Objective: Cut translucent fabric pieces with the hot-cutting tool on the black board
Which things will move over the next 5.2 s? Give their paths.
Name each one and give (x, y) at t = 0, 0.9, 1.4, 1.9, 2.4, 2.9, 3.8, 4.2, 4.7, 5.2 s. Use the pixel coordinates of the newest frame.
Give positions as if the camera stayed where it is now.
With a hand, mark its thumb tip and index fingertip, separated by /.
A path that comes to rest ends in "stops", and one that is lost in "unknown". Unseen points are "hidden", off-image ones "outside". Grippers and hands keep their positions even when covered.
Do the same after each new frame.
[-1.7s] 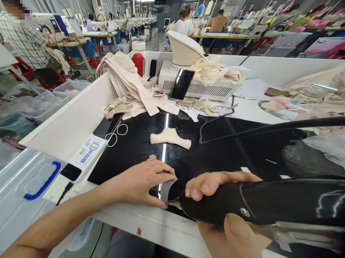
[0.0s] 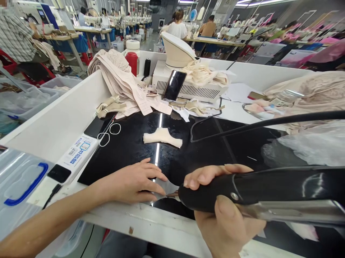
black hot-cutting tool: (270, 195) (269, 187) (263, 197) (317, 187) (307, 184) (317, 183) (326, 163) hidden hidden hidden
translucent fabric piece: (165, 188) (167, 182) (165, 183) (175, 183) (175, 183) (174, 184) (160, 185) (161, 181) (162, 153) (164, 136)
left hand: (156, 199)/(165, 198) (155, 201)/(168, 191) (156, 202)/(169, 192) (165, 210)/(175, 194) (162, 210)/(174, 194) (161, 209)/(174, 195) (154, 174)/(155, 175) (156, 172)/(156, 176) (160, 147)/(161, 143) (159, 133)/(163, 127)
right hand: (219, 191)/(228, 167) (214, 181)/(226, 161) (207, 195)/(213, 171) (249, 176)/(262, 160) (230, 173)/(247, 161) (247, 172)/(263, 160) (253, 169)/(243, 159) (214, 182)/(213, 175) (174, 152)/(172, 157) (166, 134)/(168, 131)

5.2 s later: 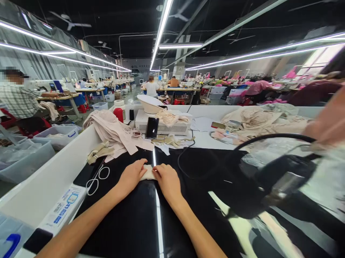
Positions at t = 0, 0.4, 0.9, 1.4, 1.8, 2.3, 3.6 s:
translucent fabric piece: (261, 233) (261, 233) (261, 233) (261, 233) (275, 252) (196, 247) (151, 229)
left hand: (144, 170)/(147, 163) (143, 170)/(144, 166) (174, 229)/(179, 231) (171, 239)/(182, 245) (188, 247)/(196, 256) (191, 242)/(182, 241) (153, 211)/(150, 213)
right hand: (149, 170)/(151, 166) (144, 228)/(142, 226) (237, 226)/(232, 217) (241, 219)/(233, 219) (279, 242)/(263, 237) (206, 234)/(201, 234) (174, 239)/(168, 245)

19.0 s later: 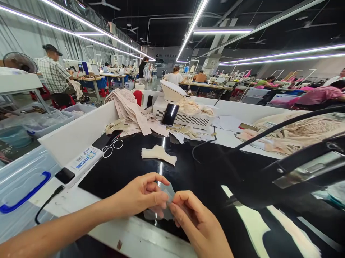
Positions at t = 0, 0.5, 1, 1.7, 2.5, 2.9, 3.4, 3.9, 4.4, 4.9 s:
black hot-cutting tool: (296, 172) (296, 172) (296, 172) (296, 172) (296, 172) (296, 172) (296, 172) (296, 172) (296, 172) (278, 163)
translucent fabric piece: (163, 204) (169, 194) (165, 194) (165, 196) (168, 191) (168, 191) (169, 190) (170, 192) (169, 190) (170, 193)
left hand: (171, 200)/(170, 189) (165, 187)/(169, 175) (160, 188)/(161, 184) (161, 190)/(161, 185) (173, 202)/(173, 199) (174, 201)/(173, 198) (174, 202)/(173, 198) (173, 203)/(174, 198) (177, 208)/(172, 201) (180, 223)/(171, 206)
right hand: (171, 201)/(174, 212) (176, 193)/(172, 193) (175, 195)/(170, 196) (174, 197)/(170, 199) (175, 200)/(171, 204) (175, 201)/(170, 203) (178, 198)/(173, 198) (179, 199)/(174, 200) unknown

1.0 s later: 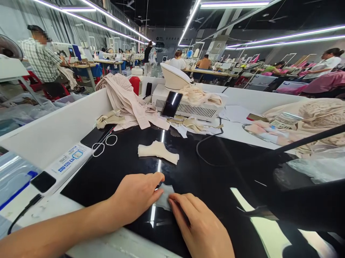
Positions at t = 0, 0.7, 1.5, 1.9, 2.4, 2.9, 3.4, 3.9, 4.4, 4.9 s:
black hot-cutting tool: (310, 206) (310, 206) (310, 206) (310, 206) (310, 206) (310, 206) (310, 206) outside (286, 170) (283, 170)
left hand: (159, 189)/(160, 184) (160, 191)/(160, 186) (173, 209)/(173, 203) (174, 208)/(173, 202) (175, 210)/(173, 203) (173, 209)/(174, 202) (178, 216)/(172, 206) (181, 231)/(171, 211) (178, 231)/(172, 215) (177, 228)/(175, 213)
right hand: (175, 200)/(169, 199) (175, 202)/(170, 202) (175, 204)/(171, 207) (175, 204)/(170, 206) (179, 203)/(173, 202) (181, 205)/(174, 204) unknown

